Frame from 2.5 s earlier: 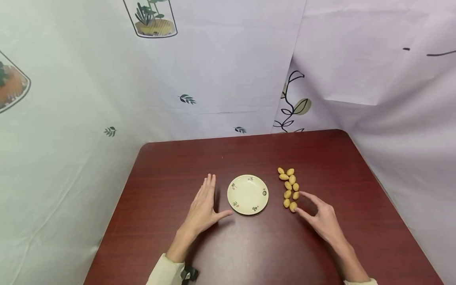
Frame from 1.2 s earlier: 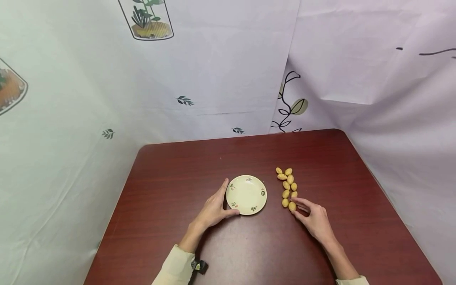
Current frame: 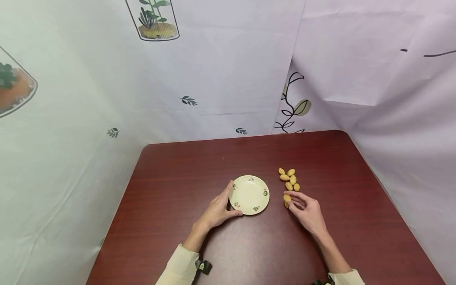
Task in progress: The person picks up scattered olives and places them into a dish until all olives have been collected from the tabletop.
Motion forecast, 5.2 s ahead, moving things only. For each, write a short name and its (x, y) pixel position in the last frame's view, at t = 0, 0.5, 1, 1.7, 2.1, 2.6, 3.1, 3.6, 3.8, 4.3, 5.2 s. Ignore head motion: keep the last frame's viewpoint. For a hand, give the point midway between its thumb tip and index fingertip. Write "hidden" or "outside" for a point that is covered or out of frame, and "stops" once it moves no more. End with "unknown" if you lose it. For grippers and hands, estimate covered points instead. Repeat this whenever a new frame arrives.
yellow olive: (287, 199) (267, 200) (253, 204) (245, 207) stops
right hand: (285, 199) (263, 202) (249, 206) (244, 210) (245, 209) (249, 202) (265, 197) (288, 188) (295, 185) stops

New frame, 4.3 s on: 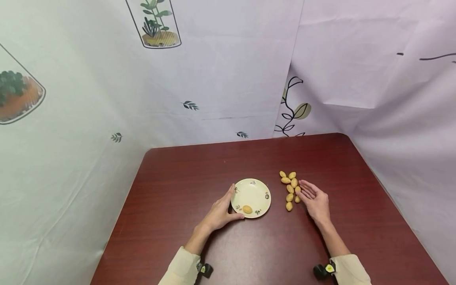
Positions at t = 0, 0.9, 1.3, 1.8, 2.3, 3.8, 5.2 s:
yellow olive: (298, 190) (298, 190) (298, 189) (300, 188) (302, 187) (260, 202) (254, 208)
right hand: (298, 188) (297, 188) (298, 188) (300, 187) (302, 185) (257, 202) (250, 208)

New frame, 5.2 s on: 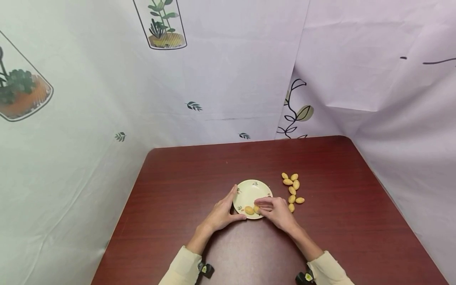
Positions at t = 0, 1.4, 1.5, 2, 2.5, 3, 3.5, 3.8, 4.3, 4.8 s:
right hand: (253, 209) (277, 189) (280, 187) (292, 182) (297, 183) stops

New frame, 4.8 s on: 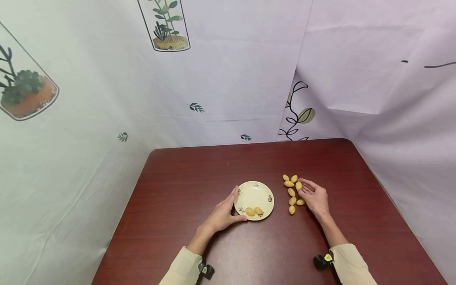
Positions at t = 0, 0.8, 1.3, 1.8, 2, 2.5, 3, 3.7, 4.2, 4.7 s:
yellow olive: (299, 186) (288, 183) (272, 193) (265, 200) (264, 203) stops
right hand: (298, 186) (288, 184) (269, 194) (262, 202) (260, 206) (258, 207) (260, 207) (263, 202) (271, 193) (288, 181)

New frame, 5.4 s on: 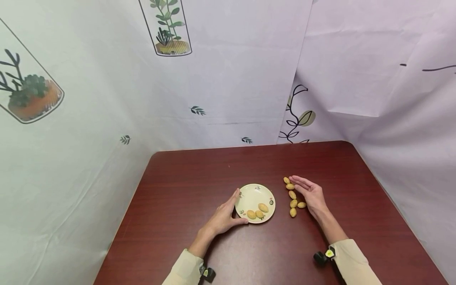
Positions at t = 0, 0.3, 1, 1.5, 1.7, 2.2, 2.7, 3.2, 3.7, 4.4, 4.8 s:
yellow olive: (290, 187) (290, 187) (287, 188) (287, 188) (287, 189) (287, 188) (287, 186) (280, 185) (267, 192) (257, 204) (255, 206)
right hand: (293, 182) (291, 183) (285, 187) (284, 189) (284, 189) (285, 186) (285, 185) (278, 185) (263, 194) (251, 206) (249, 208)

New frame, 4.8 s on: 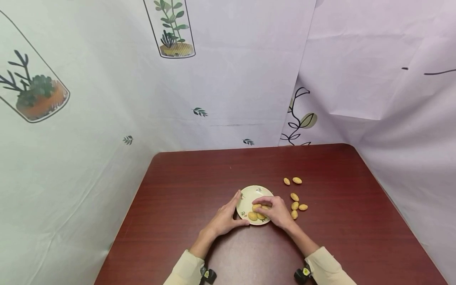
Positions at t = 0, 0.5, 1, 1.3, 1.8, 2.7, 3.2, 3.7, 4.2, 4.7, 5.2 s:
right hand: (251, 209) (250, 211) (251, 210) (253, 205) (274, 185) (297, 178) (297, 179) (296, 179) (297, 180) (298, 177) (295, 175)

